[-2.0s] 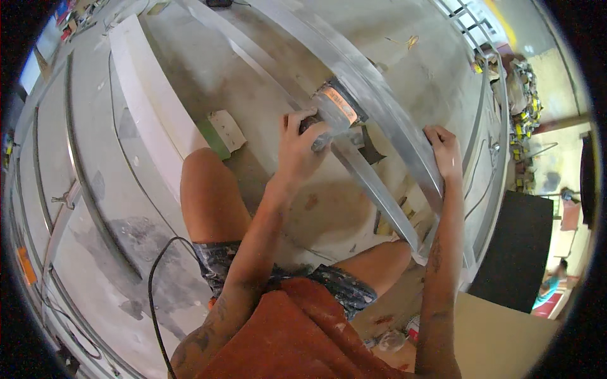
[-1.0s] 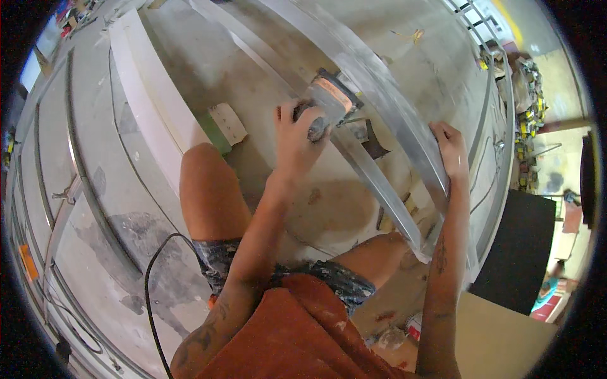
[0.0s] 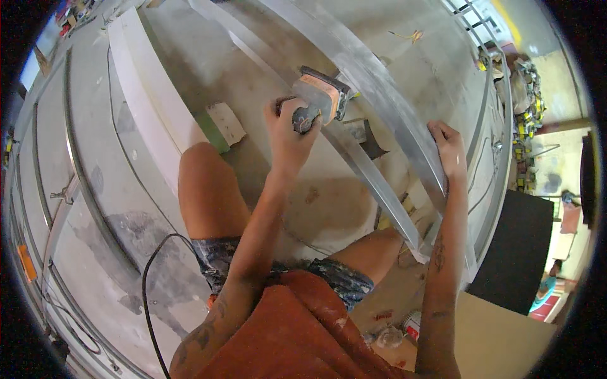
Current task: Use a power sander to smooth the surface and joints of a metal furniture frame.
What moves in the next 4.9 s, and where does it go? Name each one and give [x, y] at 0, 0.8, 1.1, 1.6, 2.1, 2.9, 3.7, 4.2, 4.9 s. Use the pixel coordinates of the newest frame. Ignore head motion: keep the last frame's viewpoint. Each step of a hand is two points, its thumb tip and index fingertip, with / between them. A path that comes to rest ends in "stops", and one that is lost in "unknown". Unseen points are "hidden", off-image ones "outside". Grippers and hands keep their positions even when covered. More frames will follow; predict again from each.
orange and grey power sander: [317, 99] [321, 102] [319, 102] [320, 102] [326, 101] [319, 101] [317, 105] [309, 112] [307, 125]
left hand: [318, 117]/[302, 102] [324, 115]/[303, 98] [324, 114]/[303, 98] [322, 108]/[299, 95] [328, 108]/[304, 98] [319, 106]/[296, 99] [319, 110]/[296, 101] [310, 114]/[290, 107] [303, 124]/[288, 122]
right hand: [432, 123]/[429, 125] [432, 122]/[430, 125] [432, 121]/[430, 125] [433, 125]/[430, 126] [432, 125]/[430, 126] [433, 123]/[433, 125] [437, 121]/[435, 126] [434, 122]/[432, 124] [443, 124]/[441, 128]

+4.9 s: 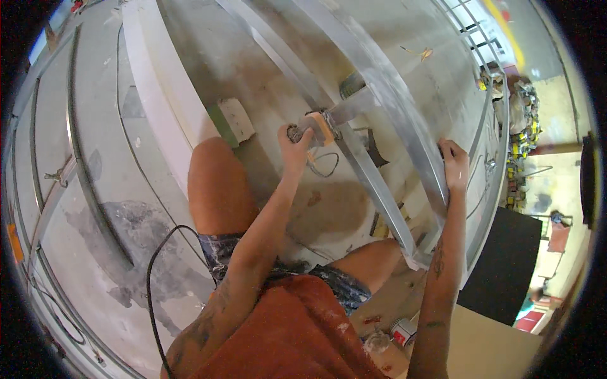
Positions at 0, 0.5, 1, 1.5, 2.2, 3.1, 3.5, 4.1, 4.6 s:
orange and grey power sander: [313, 130] [309, 131] [306, 132] [307, 137] [293, 121] [303, 129] [298, 124] stops
left hand: [309, 129]/[294, 125] [311, 132]/[293, 129] [304, 125]/[288, 125] [303, 131]/[292, 130] [294, 115]/[275, 117] [300, 126]/[283, 127] [298, 122]/[281, 121] stops

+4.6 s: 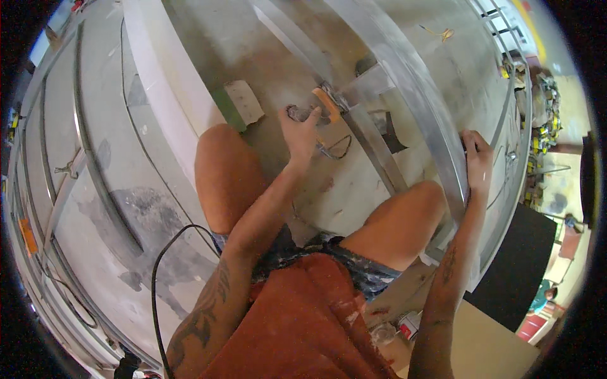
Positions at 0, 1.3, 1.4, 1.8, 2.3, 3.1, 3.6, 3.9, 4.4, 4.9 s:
orange and grey power sander: [315, 110] [310, 104] [311, 101] [313, 107] [312, 106] [316, 111] [324, 119] stops
left hand: [320, 106]/[296, 103] [310, 102]/[290, 98] [313, 101]/[292, 98] [315, 105]/[293, 102] [315, 104]/[293, 102] [317, 109]/[295, 107] [322, 116]/[304, 112] stops

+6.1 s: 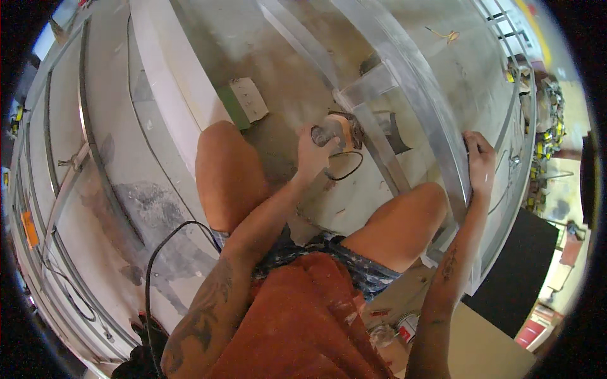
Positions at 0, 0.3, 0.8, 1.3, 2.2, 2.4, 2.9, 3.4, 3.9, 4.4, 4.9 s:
orange and grey power sander: [337, 133] [320, 112] [320, 106] [318, 106] [326, 115] [324, 118] [333, 124] [325, 113] stops
left hand: [336, 138]/[320, 126] [322, 117]/[301, 107] [321, 105]/[300, 101] [319, 104]/[301, 103] [326, 114]/[304, 109] [325, 115]/[308, 113] [333, 124]/[315, 120] [324, 112]/[306, 108] [328, 113]/[309, 109] stops

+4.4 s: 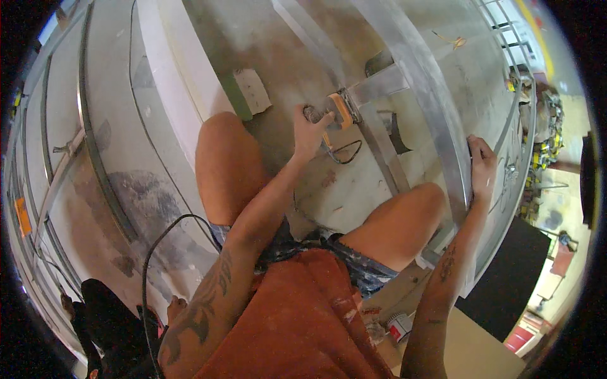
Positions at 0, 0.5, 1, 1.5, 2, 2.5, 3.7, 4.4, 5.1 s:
orange and grey power sander: [332, 112] [331, 112] [334, 119] [327, 107] [329, 110] [331, 118] [339, 123] [329, 111] [340, 126]
left hand: [331, 112]/[311, 105] [335, 112]/[315, 106] [336, 120]/[316, 112] [329, 105]/[310, 101] [329, 108]/[309, 103] [332, 117]/[312, 110] [338, 121]/[319, 116] [329, 111]/[313, 106] [338, 123]/[324, 119]

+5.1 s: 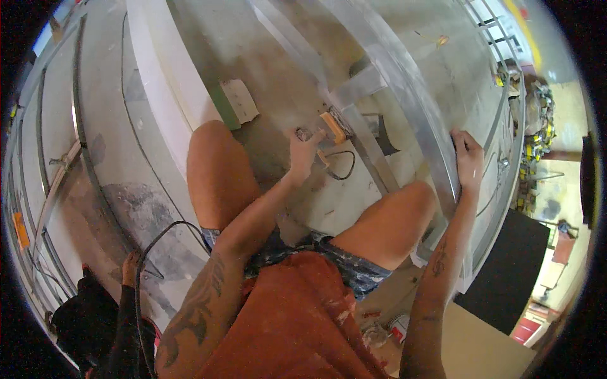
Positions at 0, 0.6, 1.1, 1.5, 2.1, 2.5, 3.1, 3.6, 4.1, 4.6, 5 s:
orange and grey power sander: [324, 130] [329, 138] [358, 131] [354, 122] [379, 159] [394, 179] [371, 140] [410, 220] [391, 154] [399, 194] [394, 264]
left hand: [322, 127]/[308, 125] [331, 145]/[313, 128] [369, 142]/[380, 119] [386, 122]/[388, 108] [409, 162]/[411, 150] [416, 189]/[416, 183] [376, 145]/[377, 127] [442, 103]/[417, 80] [434, 110]/[401, 81] [414, 122]/[422, 91] [407, 119]/[420, 91]
right hand: [456, 129]/[453, 134] [455, 128]/[451, 131] [456, 129]/[453, 129] [457, 130]/[455, 132] [461, 131]/[459, 130] [419, 200]/[426, 192] [371, 137]/[389, 133] [406, 215]/[432, 207] [393, 161]/[398, 158] [395, 190]/[413, 187] [400, 264]/[395, 265]

